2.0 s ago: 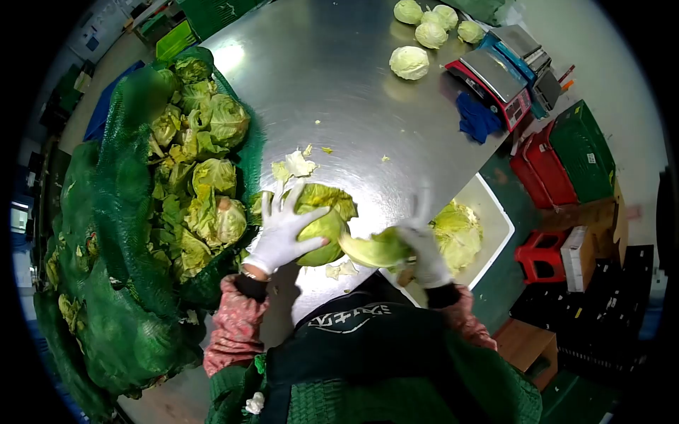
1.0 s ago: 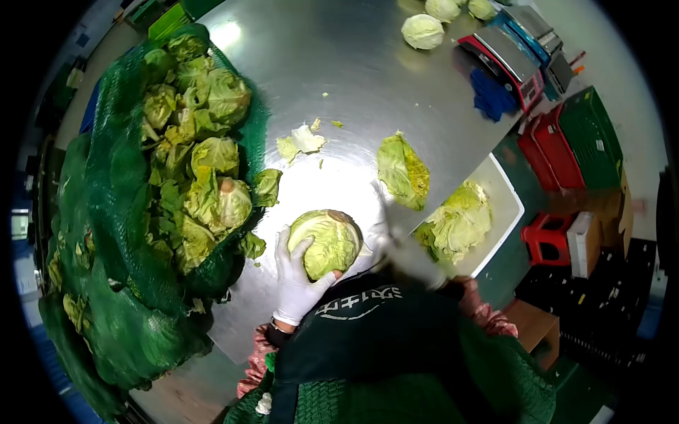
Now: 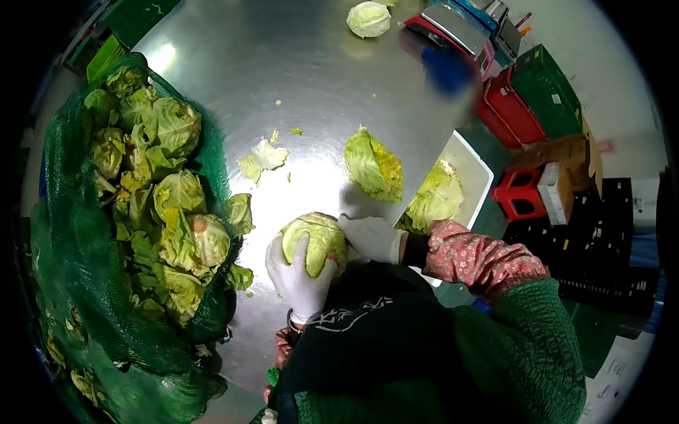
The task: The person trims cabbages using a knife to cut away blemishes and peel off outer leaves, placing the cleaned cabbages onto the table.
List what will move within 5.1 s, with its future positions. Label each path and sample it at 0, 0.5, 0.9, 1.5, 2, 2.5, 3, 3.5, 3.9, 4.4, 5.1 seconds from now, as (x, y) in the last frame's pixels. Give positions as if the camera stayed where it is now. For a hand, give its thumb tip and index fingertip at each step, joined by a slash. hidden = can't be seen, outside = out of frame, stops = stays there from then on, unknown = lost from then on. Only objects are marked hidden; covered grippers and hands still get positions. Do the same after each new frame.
large pale green cabbage: (314, 244) (312, 263) (308, 250) (315, 260) (318, 264) (317, 256) (325, 244) (333, 254) (314, 263) (323, 257) (303, 267)
curved knife: (337, 220) (332, 226) (336, 208) (328, 247) (362, 195) (328, 257) (341, 228) (346, 198) (365, 213) (333, 196) (312, 274)
cabbage stem slice: hidden (334, 215) (333, 188) (382, 168) stops
pale cabbage leaf: hidden hidden hidden hidden hidden hidden hidden (345, 217) (347, 206) (350, 197) (350, 197)
left hand: (324, 260)/(303, 238) (334, 284)/(299, 262) (293, 257)/(272, 260) (305, 264)/(278, 258) (312, 272)/(280, 255) (314, 263)/(277, 243) (314, 243)/(293, 226) (336, 257)/(305, 237) (308, 275)/(272, 265) (320, 268)/(296, 250) (302, 275)/(271, 265)
right hand: (345, 243)/(344, 223) (342, 246)/(335, 236) (343, 227)/(345, 219) (339, 260)/(338, 223) (362, 203)/(360, 191) (337, 267)/(341, 227) (342, 237)/(342, 209) (334, 215)/(343, 202) (340, 237)/(354, 196) (346, 216)/(342, 200) (320, 283)/(322, 242)

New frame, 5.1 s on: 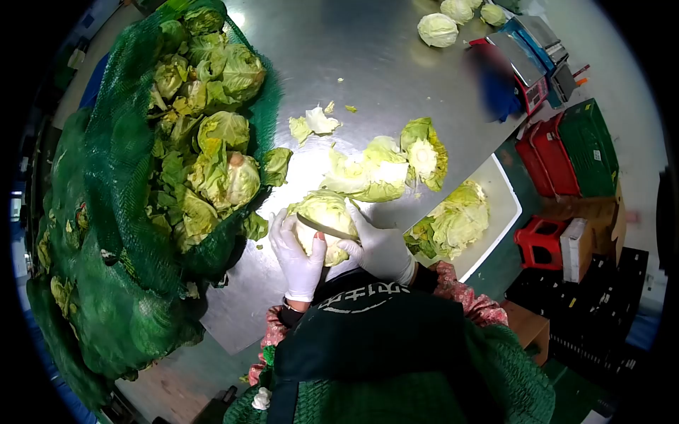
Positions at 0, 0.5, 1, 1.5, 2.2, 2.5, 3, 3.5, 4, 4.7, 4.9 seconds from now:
large pale green cabbage: (324, 226) (330, 218) (328, 225) (334, 221) (322, 234) (327, 227) (338, 220) (307, 242) (299, 249) (344, 222) (335, 230)
curved knife: (332, 231) (331, 205) (332, 218) (342, 187) (376, 165) (355, 231) (367, 210) (338, 193) (341, 174) (367, 198) (395, 178)
left hand: (320, 234)/(294, 214) (328, 225)/(305, 204) (323, 231)/(296, 209) (329, 229)/(304, 206) (325, 255)/(291, 226) (335, 244)/(295, 215) (346, 239)/(310, 213) (313, 273)/(283, 236) (293, 254)/(268, 230) (356, 243)/(311, 204) (342, 254)/(302, 215)
right hand: (336, 243)/(351, 201) (346, 216)/(355, 194) (348, 221)/(355, 185) (347, 197)/(348, 185) (369, 180)/(377, 163) (341, 249)/(352, 210) (364, 202)/(369, 196) (326, 224)/(339, 177) (337, 189)/(335, 178) (363, 217)/(369, 206) (398, 191)/(406, 190)

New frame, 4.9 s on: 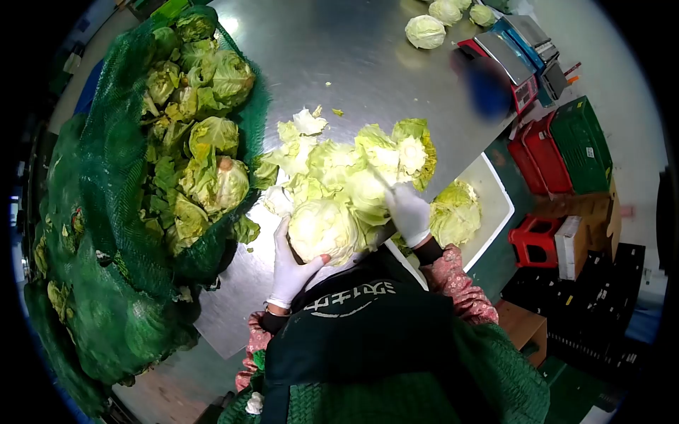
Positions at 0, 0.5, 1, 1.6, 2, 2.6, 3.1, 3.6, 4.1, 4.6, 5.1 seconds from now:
large pale green cabbage: (323, 231) (334, 224) (339, 217) (334, 234) (320, 238) (305, 237) (267, 243) (271, 205) (332, 130) (355, 38) (399, 9)
curved knife: (382, 179) (376, 186) (339, 214) (361, 174) (363, 202) (361, 182) (311, 179) (370, 147) (425, 149) (460, 172) (455, 158)
left hand: (329, 255)/(290, 217) (349, 242)/(304, 207) (361, 231)/(315, 198) (338, 265)/(320, 222) (334, 259)/(293, 223) (319, 260)/(281, 220) (225, 257)/(244, 228) (221, 226)/(258, 189) (316, 95)/(347, 92) (371, 3)/(368, 15) outside
right hand: (385, 192)/(393, 191) (377, 198)/(380, 192) (355, 224)/(365, 200) (357, 187)/(362, 186) (349, 217)/(369, 184) (362, 208)/(375, 177) (317, 190)/(319, 181) (361, 164)/(353, 156) (406, 159)/(404, 145) (450, 173)/(440, 172) (448, 156)/(439, 153)

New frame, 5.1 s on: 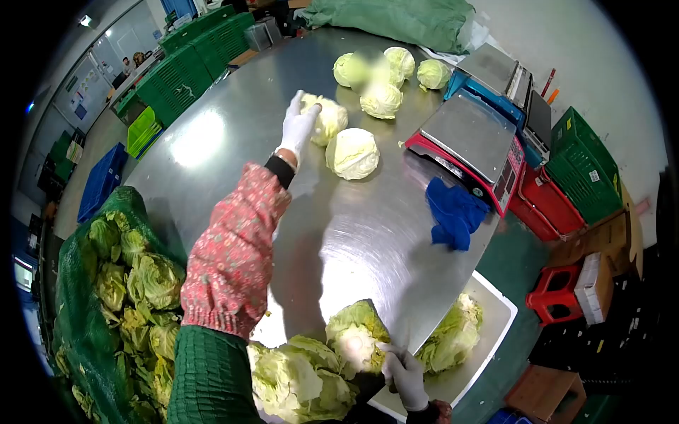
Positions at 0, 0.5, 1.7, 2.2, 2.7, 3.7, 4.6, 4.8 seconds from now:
large pale green cabbage: (323, 120) (331, 101) stops
small pale green cabbage: (179, 388) (179, 388) (209, 412) outside outside outside outside outside
curved knife: (401, 350) (379, 339) (209, 411) (292, 409) (321, 364) (271, 419) (266, 410) (252, 420)
left hand: (318, 100)/(305, 92) (243, 422)/(238, 416) outside/(197, 405) outside/(263, 423) outside/(230, 420) outside/(233, 419) outside outside
right hand: (389, 354)/(381, 346) (363, 351)/(351, 344) outside/(204, 401) (284, 413)/(278, 397) (309, 374)/(316, 349) outside outside outside

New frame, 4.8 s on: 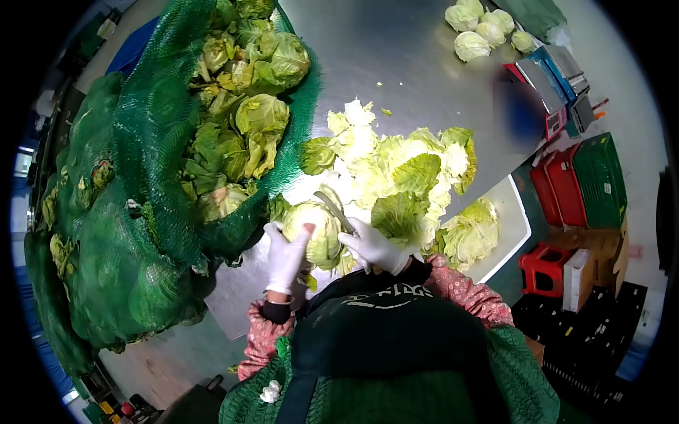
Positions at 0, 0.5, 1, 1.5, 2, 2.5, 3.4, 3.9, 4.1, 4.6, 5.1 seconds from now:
small pale green cabbage: (314, 233) (370, 200) (359, 206) (366, 204) (357, 204) (352, 200) (356, 199) (354, 197) (345, 198) (360, 192) (377, 190)
curved knife: (338, 214) (382, 196) (390, 166) (359, 182) (350, 169) (358, 201) (384, 165) (371, 170) (378, 158) (377, 153) (402, 178)
veined green cabbage leaf: hidden (380, 174) (371, 159) (376, 163) (401, 140) stops
left hand: (308, 226)/(281, 228) (372, 210)/(348, 179) (362, 222)/(330, 186) (372, 222)/(341, 186) (361, 223)/(335, 186) (353, 216)/(326, 191) (360, 223)/(333, 191) (363, 214)/(340, 183) (346, 206)/(326, 180) (373, 205)/(335, 174) (386, 214)/(358, 170)
right hand: (340, 240)/(340, 233) (392, 210)/(393, 186) (385, 173)/(392, 162) (376, 192)/(376, 176) (362, 192)/(373, 164) (372, 214)/(379, 182) (379, 186)/(397, 166) (375, 180)/(388, 169) (381, 170)/(391, 161) (375, 173)/(378, 162) (402, 194)/(407, 171)

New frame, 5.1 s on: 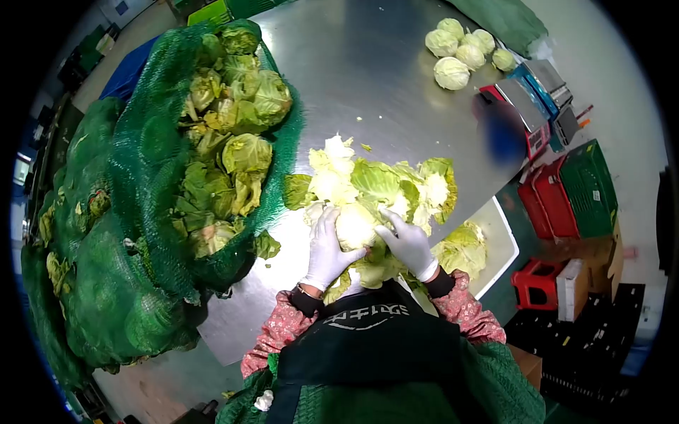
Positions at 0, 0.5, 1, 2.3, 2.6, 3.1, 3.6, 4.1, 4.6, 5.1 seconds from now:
small pale green cabbage: (354, 227) (355, 228) (355, 228) (350, 231) (354, 230) (356, 236) (348, 238) (334, 236) (371, 230) (376, 224)
curved knife: (378, 215) (360, 219) (356, 222) (346, 232) (348, 221) (372, 198) (377, 197) (393, 183) (396, 194) (379, 221)
left hand: (365, 249)/(336, 208) (368, 249)/(337, 208) (368, 249)/(339, 210) (368, 249)/(332, 211) (368, 247)/(337, 212) (366, 258)/(340, 218) (359, 257)/(334, 220) (335, 240)/(315, 221) (373, 256)/(357, 209) (386, 249)/(366, 203)
right hand: (379, 230)/(383, 207) (367, 234)/(376, 208) (365, 235)/(376, 202) (360, 243)/(367, 210) (362, 229)/(373, 212) (369, 211)/(378, 201) (372, 203)/(382, 204) (383, 195)/(390, 194) (392, 208)/(388, 206) (381, 234)/(397, 214)

